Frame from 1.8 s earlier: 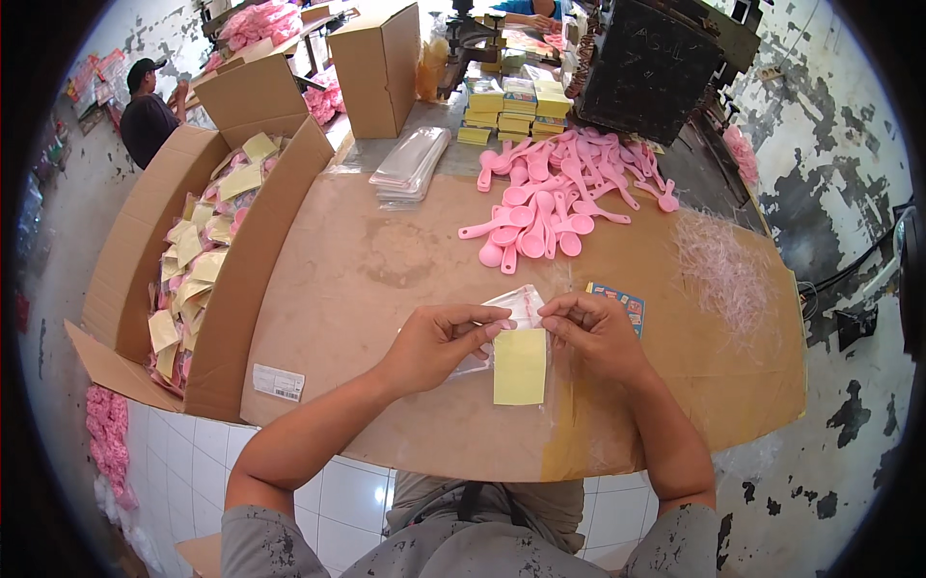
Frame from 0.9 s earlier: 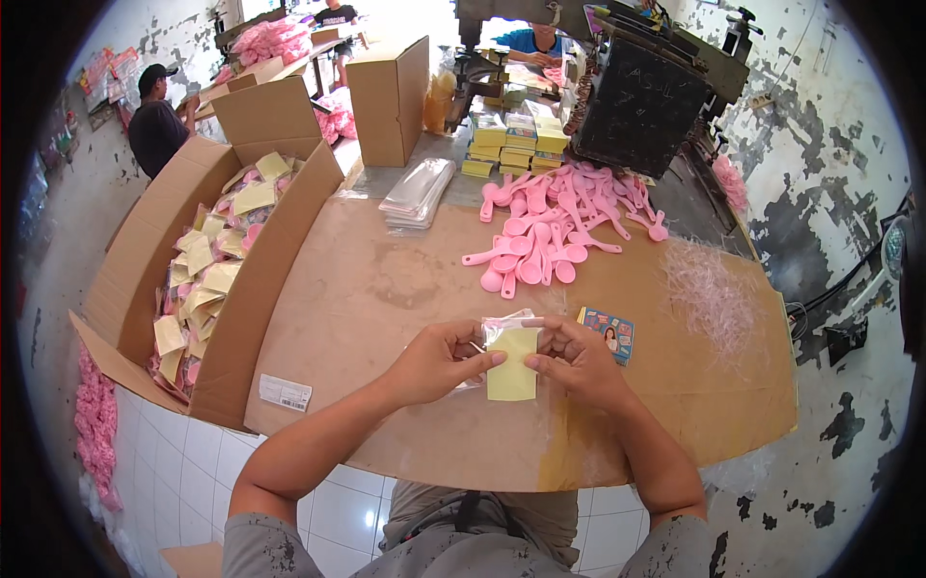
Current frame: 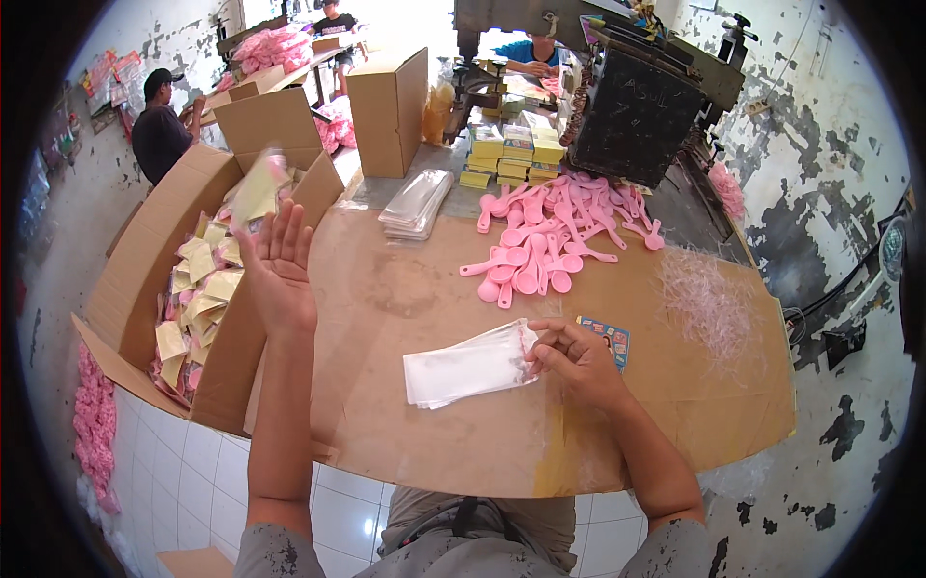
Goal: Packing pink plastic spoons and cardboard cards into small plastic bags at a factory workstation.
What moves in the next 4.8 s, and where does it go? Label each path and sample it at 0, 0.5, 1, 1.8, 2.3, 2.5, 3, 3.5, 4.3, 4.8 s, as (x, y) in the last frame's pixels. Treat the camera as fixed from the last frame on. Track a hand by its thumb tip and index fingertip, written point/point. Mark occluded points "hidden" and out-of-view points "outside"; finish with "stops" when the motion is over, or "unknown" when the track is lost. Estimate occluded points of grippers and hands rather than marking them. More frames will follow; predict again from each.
small clear plastic bag: (466, 367) (494, 359) (484, 364) (476, 377) (474, 376) (473, 378) (478, 383) (479, 385) stops
blue printed card with yellow back: (605, 342) (601, 341) (601, 343) (551, 358) (550, 350) (541, 359) (532, 378) (515, 375) (514, 384) (514, 384)
left hand: (265, 220)/(290, 203) (493, 352)/(496, 321) (484, 348)/(489, 333) (494, 349)/(494, 325) (495, 356)/(500, 334) (495, 359)/(502, 338) (501, 368)/(507, 352) (494, 369)/(499, 352) (494, 378)/(501, 360) (494, 379)/(501, 362)
right hand: (539, 348)/(528, 323) (592, 336)/(591, 312) (602, 330)/(602, 315) (560, 361)/(555, 342) (565, 349)/(562, 328) (560, 353)/(554, 333) (552, 370)/(543, 352) outside unknown

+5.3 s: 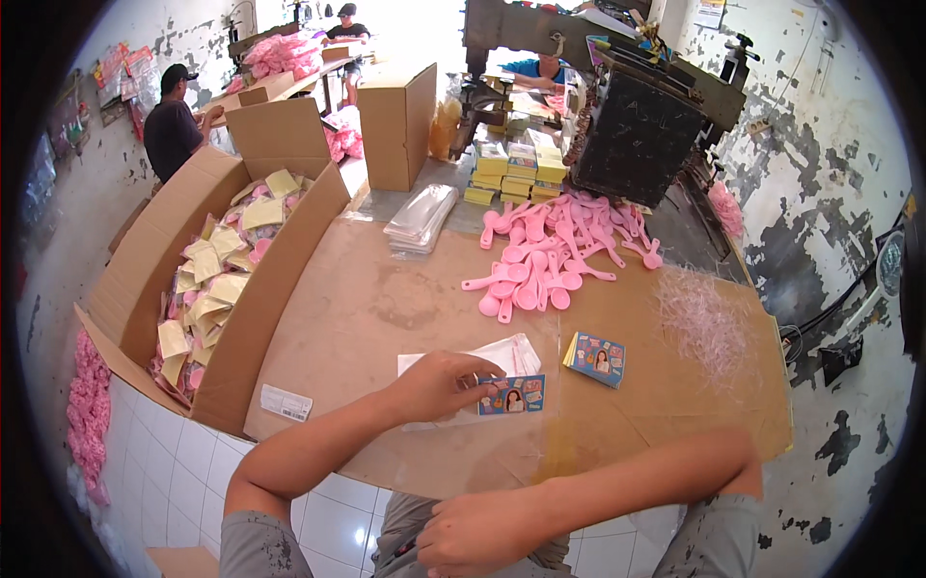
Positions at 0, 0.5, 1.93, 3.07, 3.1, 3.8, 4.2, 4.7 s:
small clear plastic bag: (472, 400) (476, 380) (468, 397) (484, 402) (480, 402) (526, 399) (507, 401) (489, 411)
blue printed card with yellow back: (511, 394) (510, 353) (477, 389) (478, 408) (474, 408) (526, 409) (505, 415) (485, 421)
pink plastic spoon: hidden hidden (575, 286) (516, 340) (509, 344) (525, 405) (514, 389) (499, 389)
left hand: (493, 390)/(500, 373) (487, 356)/(490, 339) (489, 349)/(497, 336) (495, 361)/(504, 354) (494, 360)/(504, 352) (500, 375)/(516, 352) (509, 404)/(529, 367) (497, 379)/(512, 359)
right hand: outside/(442, 570) (546, 346)/(551, 322) (582, 289)/(575, 279) (526, 331)/(540, 288) (526, 333)/(538, 291) (537, 379)/(528, 370) (533, 363)/(524, 341) (520, 354)/(518, 331)

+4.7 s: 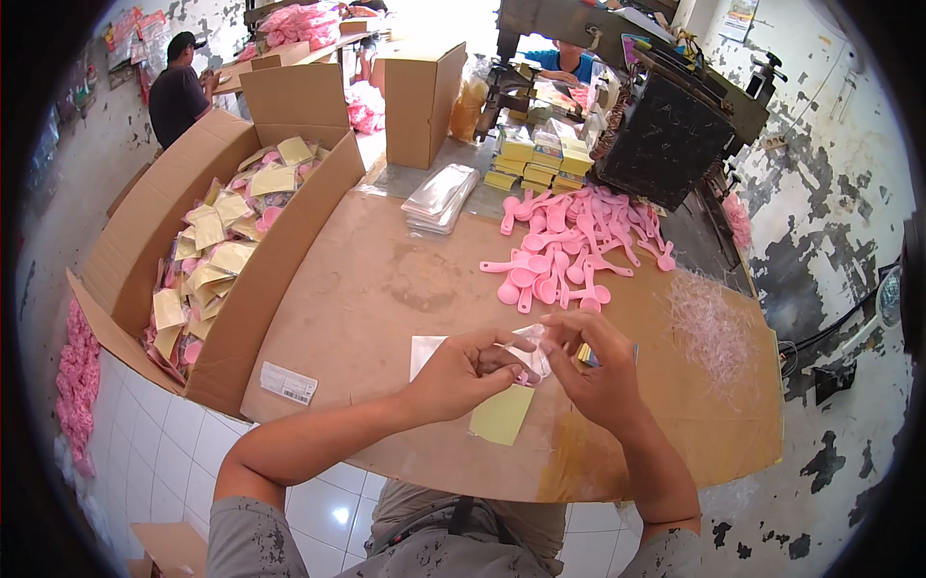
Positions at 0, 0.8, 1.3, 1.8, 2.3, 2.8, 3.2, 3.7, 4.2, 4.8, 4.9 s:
small clear plastic bag: (506, 402) (491, 416) (497, 401) (501, 392) (519, 384) (524, 383) (525, 386) (525, 387) (528, 396) (520, 412) (519, 414)
blue printed card with yellow back: (502, 412) (487, 423) (494, 408) (499, 399) (518, 390) (524, 389) (524, 389) (524, 390) (527, 398) (518, 413) (517, 415)
pink plastic spoon: (518, 380) hidden hidden hidden (532, 362) (531, 359) (530, 372) (528, 387) (527, 401) (520, 416) (519, 418)
left hand: (515, 369)/(532, 350) (513, 384)/(524, 344) (518, 365)/(530, 332) (516, 353)/(527, 335) (513, 351)/(520, 335) (507, 352)/(513, 341) (506, 353)/(517, 344) (504, 355)/(516, 345) (489, 277)/(482, 271) (455, 402)/(457, 396) (397, 377)/(397, 371)
right hand: (545, 345)/(545, 321) (535, 344)/(539, 331) (741, 355)/(747, 329) (627, 349)/(629, 323) (542, 370)/(535, 347) (551, 357)/(545, 349) (555, 360)/(547, 349) (555, 360)/(545, 350) (551, 363)/(541, 355) (537, 375)/(528, 371) (536, 376)/(526, 372)

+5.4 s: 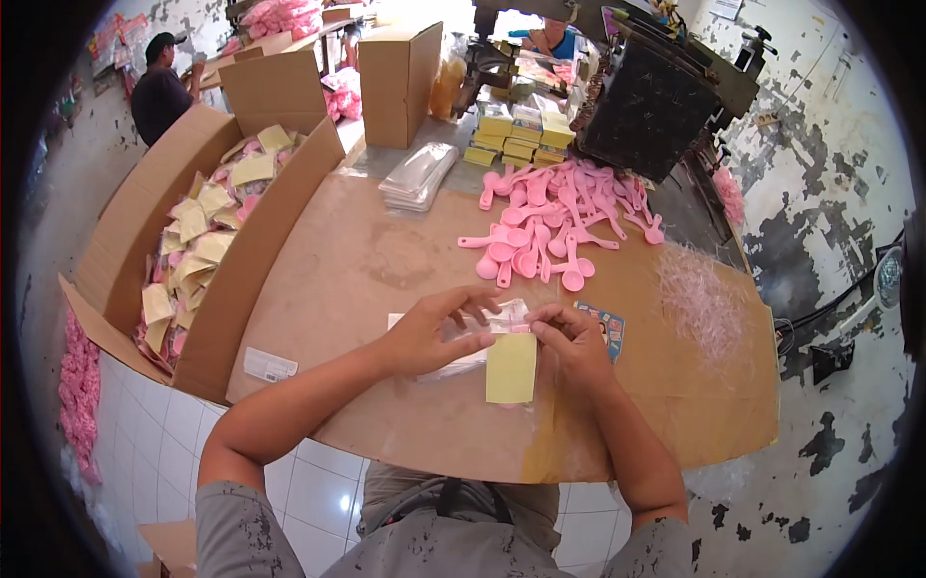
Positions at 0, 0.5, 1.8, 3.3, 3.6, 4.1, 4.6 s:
small clear plastic bag: (457, 337) (457, 337) hidden (475, 349) (473, 349) (472, 349) (473, 359)
blue printed card with yellow back: (600, 329) (600, 329) (600, 329) (546, 356) (521, 377) (555, 306) (521, 334)
left hand: (487, 335)/(497, 294) (487, 339)/(495, 326) (482, 326)/(488, 312) (483, 321)/(477, 313) (482, 303)/(480, 296) (492, 307)/(492, 279) (503, 344)/(512, 310)
right hand: (532, 330)/(525, 324) (531, 334)/(524, 325) (519, 360)/(512, 331) (566, 345)/(566, 327) (535, 367)/(524, 350) (560, 302)/(557, 282) (536, 324)/(541, 298)

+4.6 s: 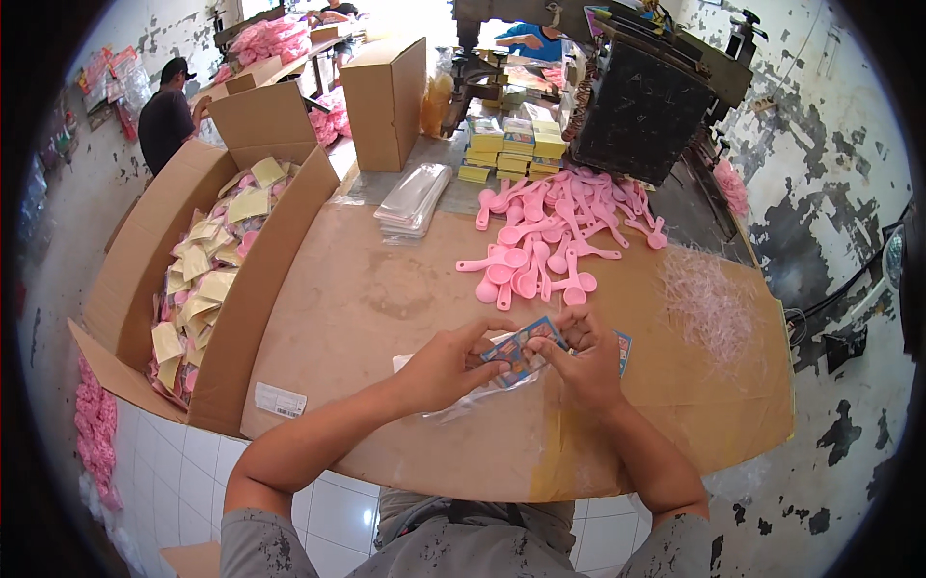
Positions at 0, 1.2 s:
blue printed card with yellow back: (522, 353) (482, 387)
pink plastic spoon: (573, 280) (545, 322)
right hand: (537, 342)/(540, 315) (547, 321)/(558, 266)

